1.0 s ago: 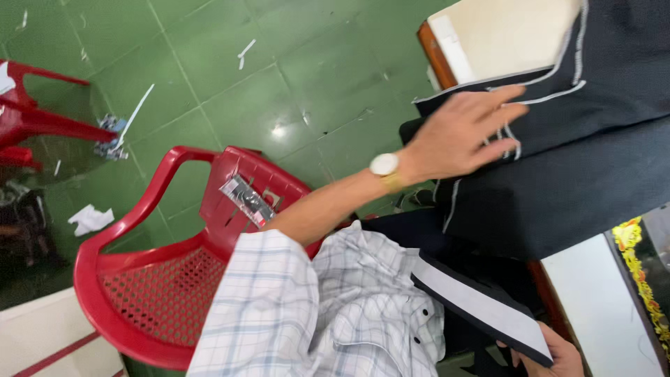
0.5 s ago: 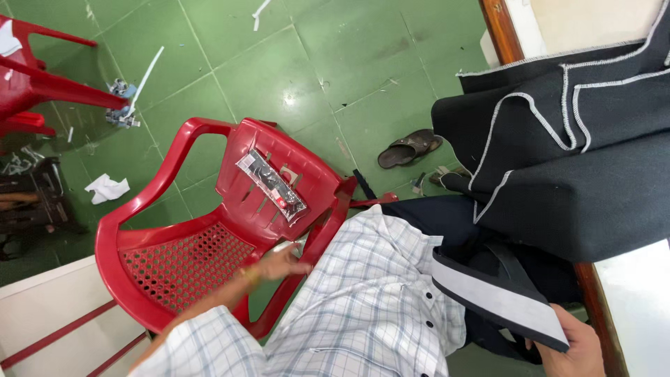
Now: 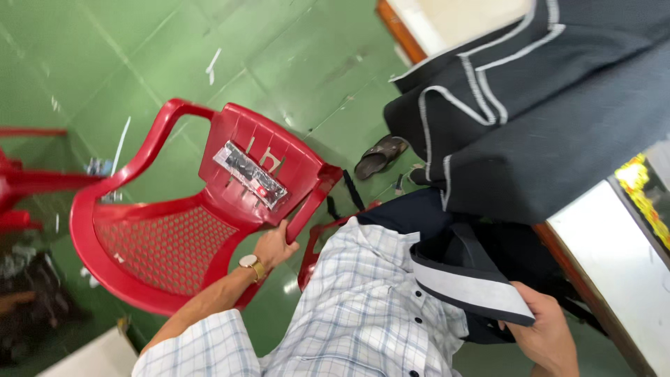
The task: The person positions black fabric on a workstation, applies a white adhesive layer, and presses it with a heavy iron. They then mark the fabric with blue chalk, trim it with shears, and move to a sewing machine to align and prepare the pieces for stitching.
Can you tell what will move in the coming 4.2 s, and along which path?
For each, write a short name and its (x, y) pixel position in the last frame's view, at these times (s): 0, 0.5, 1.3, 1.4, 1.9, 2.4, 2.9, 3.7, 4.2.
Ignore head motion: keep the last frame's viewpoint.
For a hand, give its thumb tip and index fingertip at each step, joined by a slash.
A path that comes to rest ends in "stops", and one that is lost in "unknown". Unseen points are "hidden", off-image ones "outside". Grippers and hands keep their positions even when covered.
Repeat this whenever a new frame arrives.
red plastic armchair: (215, 204) (294, 170) stops
large black fabric with white stitched edges: (544, 120) (544, 120) (516, 83) (513, 78) (433, 62) (207, 176) (219, 170) (295, 139) (295, 139)
black fabric strip with white interfacing: (469, 285) (462, 298) (443, 306) (457, 307) (484, 304) (478, 303) (500, 309) (562, 299) (481, 296)
left hand: (296, 243)/(287, 227) (337, 204)/(307, 203) outside outside outside (5, 204)/outside (98, 224)/(57, 244) (518, 269)/(520, 253) (480, 261)/(476, 265)
right hand: (497, 299)/(497, 314) (488, 328)/(475, 318) (474, 335)/(468, 324) (479, 337)/(483, 313) (507, 317)/(496, 316) (501, 311)/(488, 312) (518, 319)/(506, 313) outside/(605, 351) (513, 351)/(516, 325)

